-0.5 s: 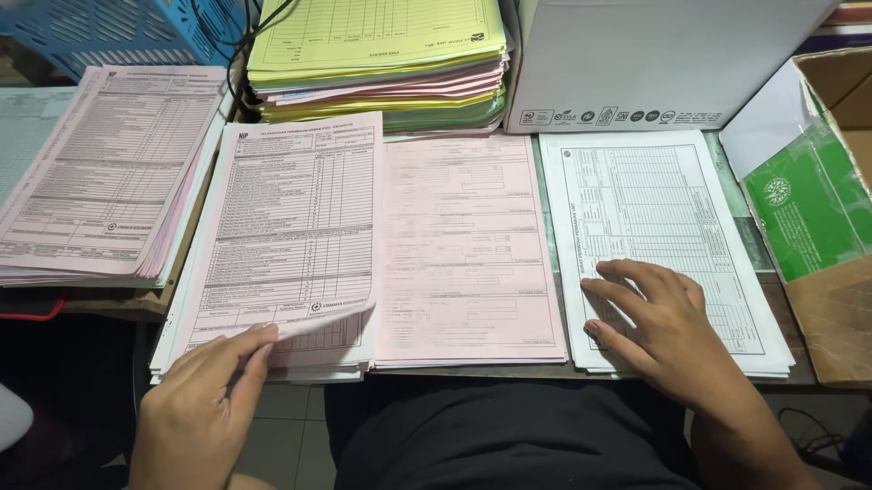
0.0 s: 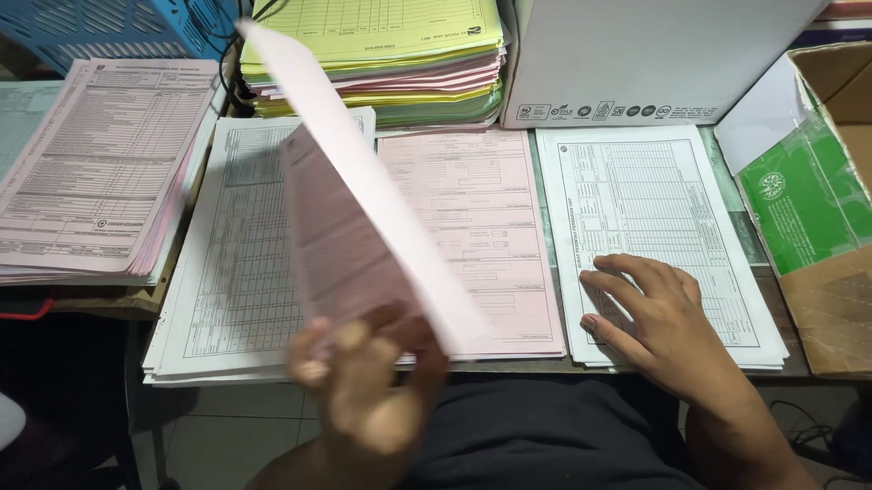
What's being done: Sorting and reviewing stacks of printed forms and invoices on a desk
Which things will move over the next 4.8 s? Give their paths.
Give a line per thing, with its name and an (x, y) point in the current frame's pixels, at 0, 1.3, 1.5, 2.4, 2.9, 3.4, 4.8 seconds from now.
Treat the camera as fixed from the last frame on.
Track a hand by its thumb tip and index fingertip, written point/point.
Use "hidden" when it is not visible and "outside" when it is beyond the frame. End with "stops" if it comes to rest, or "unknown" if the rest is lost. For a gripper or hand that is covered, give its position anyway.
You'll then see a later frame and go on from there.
pink checklist form: (365, 225) (468, 222) (465, 222) (459, 227) (460, 236) stops
white form with printed table: (270, 240) (270, 240) (270, 240) (270, 240) (270, 240) (270, 240) (551, 279)
left hand: (435, 340)/(446, 340) (475, 328)/(489, 318) (468, 314)/(484, 305) (450, 329)/(483, 306) (446, 413)/(447, 383) (297, 375)/(307, 340) (531, 387)/(560, 371)
right hand: (589, 322)/(583, 280) (592, 326)/(584, 278) (587, 326)/(585, 280) (585, 326)/(583, 281) (595, 321)/(592, 299) (618, 317)/(606, 298) (621, 352)/(603, 349)

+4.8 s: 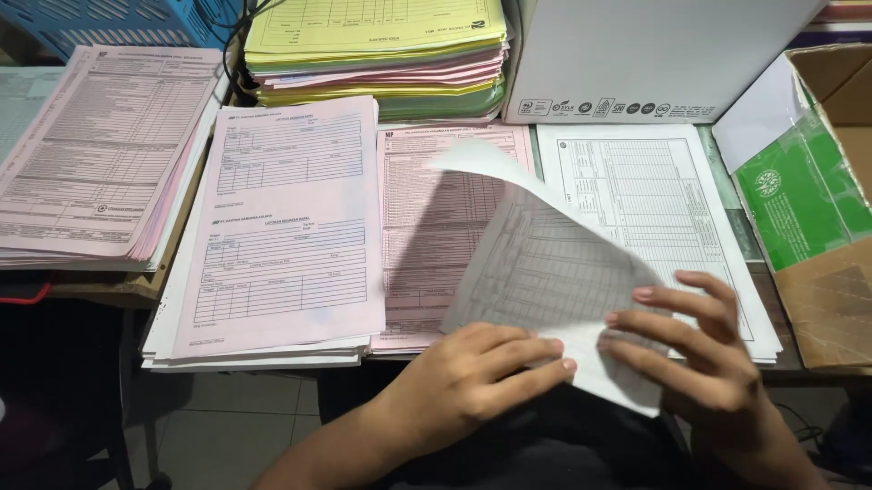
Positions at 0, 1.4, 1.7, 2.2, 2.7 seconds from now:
white form with printed table: (559, 272) (649, 237) stops
left hand: (534, 381)/(564, 365) (500, 349)/(512, 313) (499, 348)/(511, 312) (500, 351)/(509, 316) (320, 370)/(318, 329)
right hand: (625, 348)/(607, 345) (825, 322)/(779, 231) (853, 287)/(824, 232) (621, 290)/(619, 279) (620, 288)/(619, 282)

